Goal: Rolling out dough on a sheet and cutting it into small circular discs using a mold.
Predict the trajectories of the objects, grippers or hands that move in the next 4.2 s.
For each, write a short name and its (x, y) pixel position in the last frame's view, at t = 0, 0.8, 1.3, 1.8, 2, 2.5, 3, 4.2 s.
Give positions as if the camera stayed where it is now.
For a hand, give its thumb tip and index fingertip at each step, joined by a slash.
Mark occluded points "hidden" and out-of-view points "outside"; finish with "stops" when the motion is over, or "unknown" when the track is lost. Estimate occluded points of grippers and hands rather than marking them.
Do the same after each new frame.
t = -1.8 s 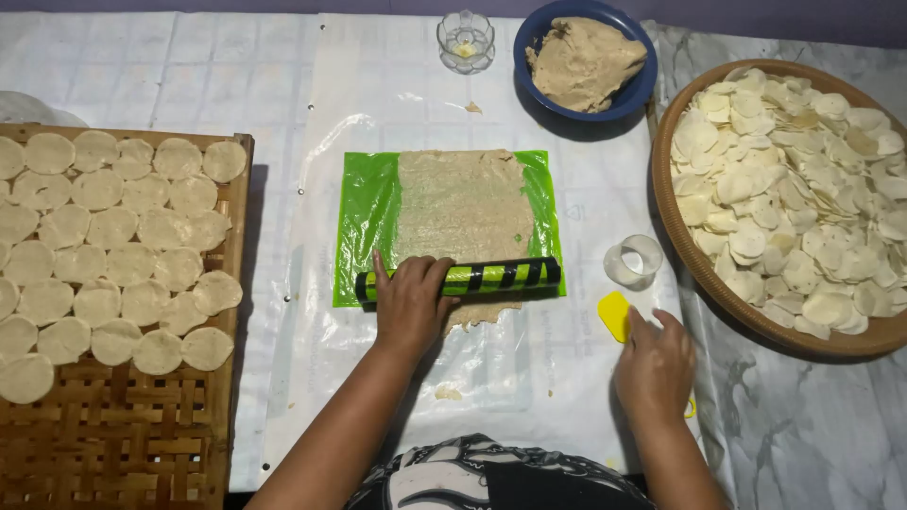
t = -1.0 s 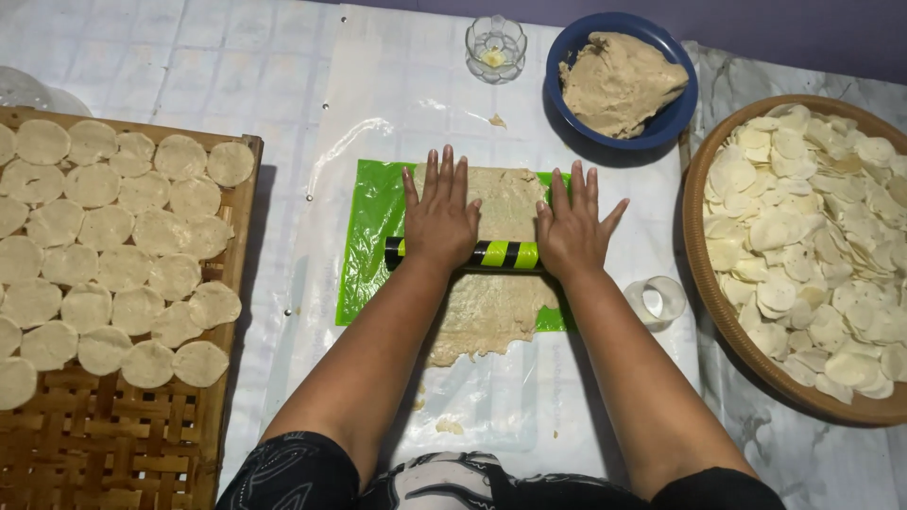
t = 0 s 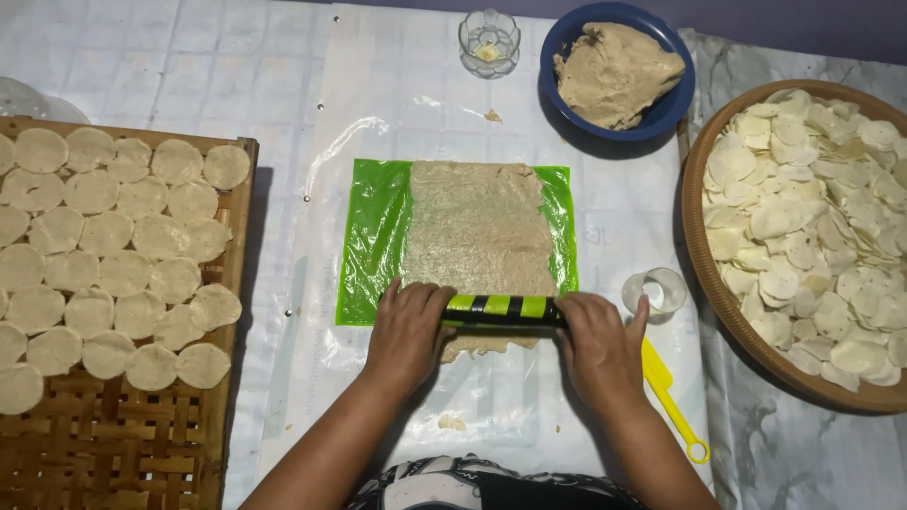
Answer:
green and black striped rolling pin: (489, 309) (493, 244) (493, 253) (492, 225) (488, 248) (487, 195) (480, 181) (489, 341)
left hand: (454, 335)/(454, 293) (471, 208)/(462, 176) (453, 287)/(443, 246) (455, 231)/(448, 192) (454, 292)/(449, 255) (470, 194)/(443, 158) (456, 207)/(449, 163) (467, 366)/(458, 319)
right hand: (558, 334)/(554, 300) (521, 212)/(542, 187) (518, 293)/(545, 250) (511, 232)/(543, 196) (523, 276)/(551, 232) (501, 200)/(530, 165) (524, 205)/(520, 167) (529, 348)/(547, 303)

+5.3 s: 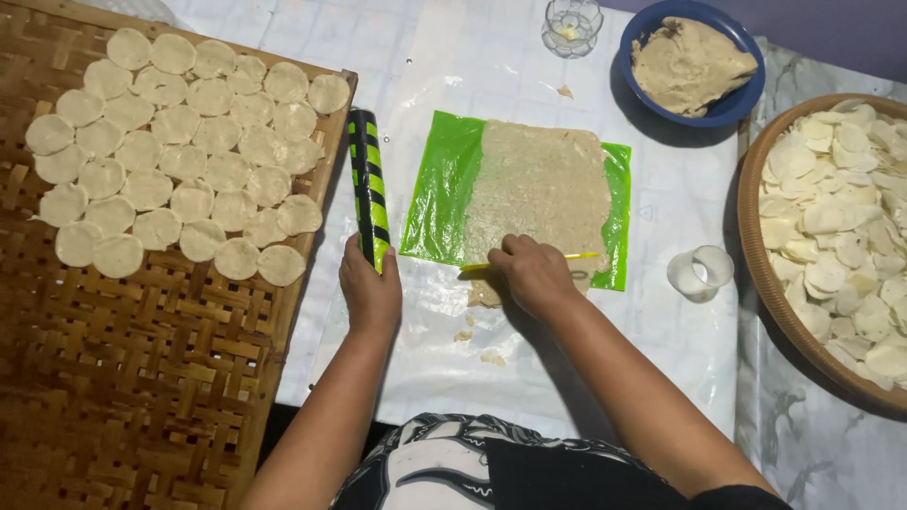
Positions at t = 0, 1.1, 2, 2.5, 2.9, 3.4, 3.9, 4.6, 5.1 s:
green and black striped rolling pin: (370, 195) (378, 204) (378, 204) (376, 205) (430, 199) (463, 236) (470, 200) (471, 234) (476, 187)
yellow plastic spatula: (527, 262) (616, 309) (511, 254) (582, 323) (614, 246) stops
trimmed strip of dough: (485, 290) (513, 284) (471, 228) (466, 217) stops
left hand: (393, 251)/(359, 236) (444, 287)/(440, 263) (463, 241)/(467, 223) (400, 251)/(363, 196) (402, 258)/(394, 209) (436, 247)/(451, 218) (443, 162)/(439, 130) (414, 253)/(431, 231) (453, 152)/(444, 132)
right hand: (497, 265)/(495, 268) (571, 300)/(585, 298) (531, 283)/(532, 243) (572, 353)/(569, 317) (551, 299)/(562, 256) (489, 268)/(484, 222) (496, 166)/(511, 139) (527, 274)/(515, 243) (505, 162)/(522, 142)

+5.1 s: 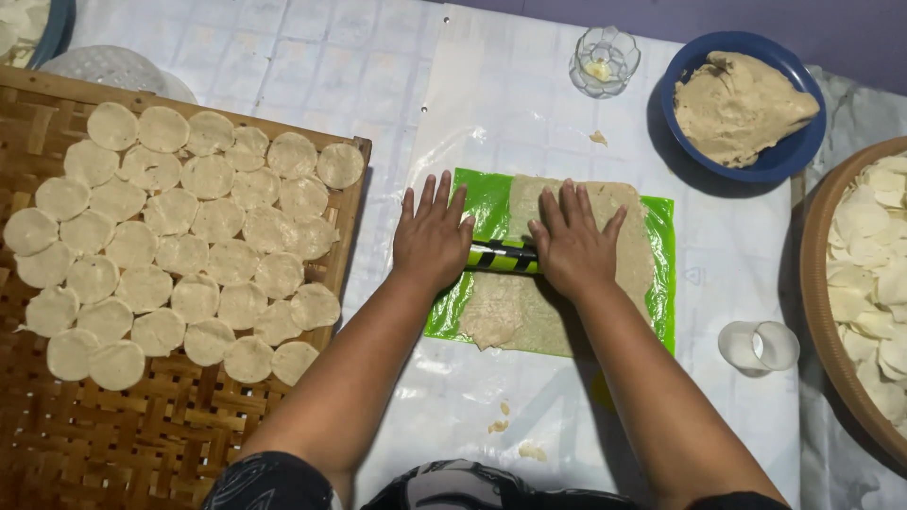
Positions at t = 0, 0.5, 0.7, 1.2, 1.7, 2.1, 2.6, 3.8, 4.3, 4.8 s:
green and black striped rolling pin: (499, 256) (502, 277) (501, 292) (498, 312) (497, 303) (497, 351) (498, 418) (499, 418) (498, 411) (490, 364)
yellow plastic spatula: (604, 392) (604, 392) (604, 392) (604, 392) (604, 392) (604, 392) (637, 386) (543, 383) (567, 250) (607, 279)
small dough scrap: hidden hidden hidden hidden hidden hidden (486, 357) (485, 359) (527, 232) (500, 251)
left hand: (472, 217)/(461, 189) (470, 262)/(465, 221) (464, 261)/(450, 234) (472, 265)/(460, 227) (465, 242)/(442, 201) (458, 336)/(453, 294) (444, 407)/(459, 380) (450, 403)/(465, 381) (443, 400)/(459, 376) (441, 376)/(446, 340)
right hand: (529, 221)/(547, 193) (527, 271)/(559, 223) (544, 268)/(568, 230) (532, 280)/(542, 240) (532, 253)/(544, 225) (525, 355)/(547, 307) (639, 404)/(634, 377) (538, 379)/(540, 379) (582, 269)/(567, 242) (619, 300)/(604, 267)

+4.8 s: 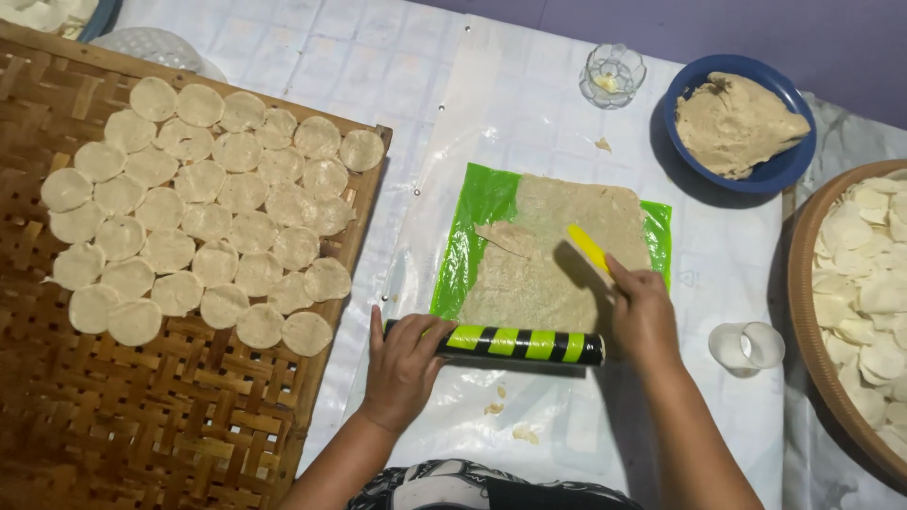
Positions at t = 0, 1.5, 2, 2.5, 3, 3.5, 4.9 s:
green and black striped rolling pin: (495, 343) (525, 200) (519, 221) (515, 172) (574, 243) (590, 266) (592, 251)
yellow plastic spatula: (609, 269) (654, 304) (654, 304) (654, 304) (654, 304) (692, 353) (796, 89)
left hand: (444, 357)/(452, 321) (483, 215)/(485, 176) (495, 209)/(484, 177) (496, 86)/(473, 68) (555, 274)/(546, 220) (572, 281)/(556, 239) (671, 160)/(657, 129)
right hand: (618, 294)/(606, 261) (562, 225)/(558, 187) (542, 227)/(565, 195) (549, 181)/(561, 167) (619, 277)/(623, 249) (678, 387)/(681, 371) (750, 101)/(747, 103)

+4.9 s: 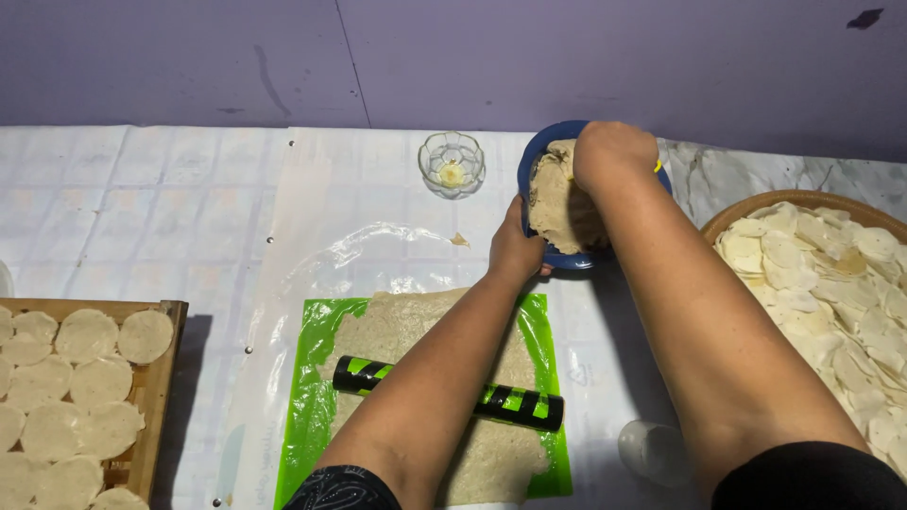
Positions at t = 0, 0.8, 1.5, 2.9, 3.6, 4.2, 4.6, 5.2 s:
yellow plastic spatula: (624, 170) (606, 206) hidden (625, 195) (611, 227) (600, 234) (603, 240) outside
blue bowl of dough: (591, 195) (591, 215) (597, 221) (596, 228) (592, 241) (586, 238) (579, 233) (579, 233)
lump of dough: hidden hidden hidden (565, 180) (571, 194) (558, 194) (568, 186) outside
left hand: (536, 236)/(519, 199) (548, 265)/(521, 209) (535, 265)/(526, 220) (533, 270)/(535, 217) (516, 254)/(508, 181) (513, 245)/(533, 180) (532, 222)/(565, 174) (265, 378)/(283, 330)
right hand: (602, 160)/(602, 160) (584, 212)/(604, 193) (574, 214)/(583, 204) (598, 206)/(606, 184) (598, 218)/(596, 196) (583, 217)/(573, 200) (593, 223)/(579, 197) (476, 380)/(453, 355)

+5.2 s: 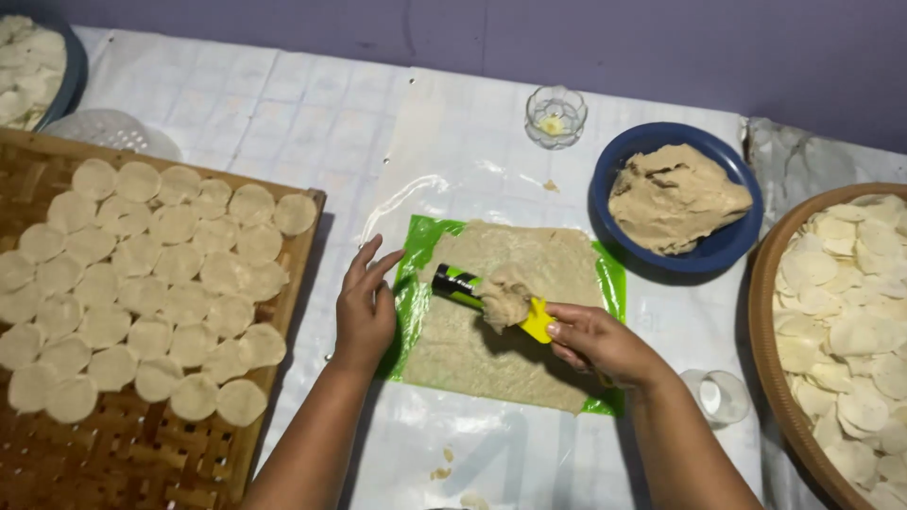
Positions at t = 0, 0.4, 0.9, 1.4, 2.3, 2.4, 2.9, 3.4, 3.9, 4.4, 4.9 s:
green and black striped rolling pin: (524, 307) (524, 307) (524, 307) (524, 307) (453, 331) (451, 322) (451, 340) (438, 381) (441, 369) (450, 303) (446, 321)
yellow plastic spatula: (563, 340) (408, 368) (415, 396) (529, 496) stops
lump of dough: (506, 300) (358, 348) (335, 367) stops
left hand: (382, 289)/(404, 251) (369, 348)/(389, 301) (387, 354)/(410, 307) (388, 343)/(406, 286) (396, 283)/(402, 246) (393, 276)/(397, 237) (388, 282)/(393, 239) (387, 354)/(377, 310) (390, 349)/(382, 309) (408, 232)/(400, 207) (395, 304)/(387, 269)
right hand: (555, 329)/(535, 306) (455, 359)/(435, 317) (487, 382)/(466, 334) (578, 387)/(568, 360) (446, 310)/(462, 285) (448, 288)/(468, 267) (455, 285)/(484, 260) (434, 385)/(454, 329) (441, 363)/(469, 323) (470, 236)/(496, 211) (442, 337)/(480, 294)

